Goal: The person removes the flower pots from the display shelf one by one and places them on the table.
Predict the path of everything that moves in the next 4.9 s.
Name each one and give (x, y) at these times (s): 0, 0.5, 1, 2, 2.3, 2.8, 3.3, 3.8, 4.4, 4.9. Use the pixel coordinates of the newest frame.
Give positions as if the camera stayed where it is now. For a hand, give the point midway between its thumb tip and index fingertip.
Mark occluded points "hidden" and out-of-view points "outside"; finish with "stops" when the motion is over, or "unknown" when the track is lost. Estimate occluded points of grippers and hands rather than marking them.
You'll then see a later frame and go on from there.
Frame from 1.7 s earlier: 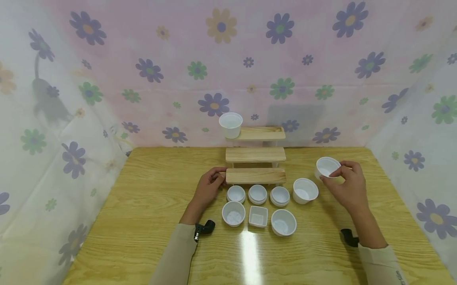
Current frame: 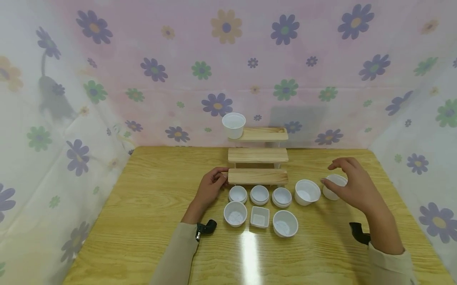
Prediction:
right hand: (321, 177) (305, 153) (283, 138) (241, 115) (230, 111) (216, 111) (212, 116) (213, 119) (217, 120) (223, 125)

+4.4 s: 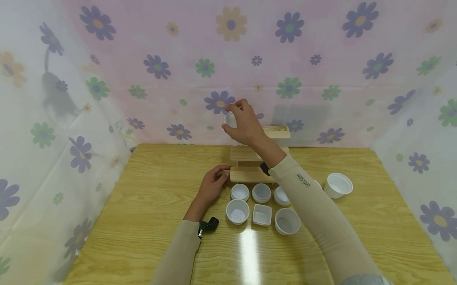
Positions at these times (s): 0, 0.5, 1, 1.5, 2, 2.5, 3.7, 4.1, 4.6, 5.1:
white round plastic flower pot: (233, 121) (237, 126) (247, 136) (262, 152) (274, 166) (287, 179) (310, 204) (318, 214) (315, 221) (314, 222)
right hand: (219, 118) (226, 124) (235, 134) (248, 150) (261, 163) (274, 176) (296, 201) (305, 208) (302, 213) (299, 214)

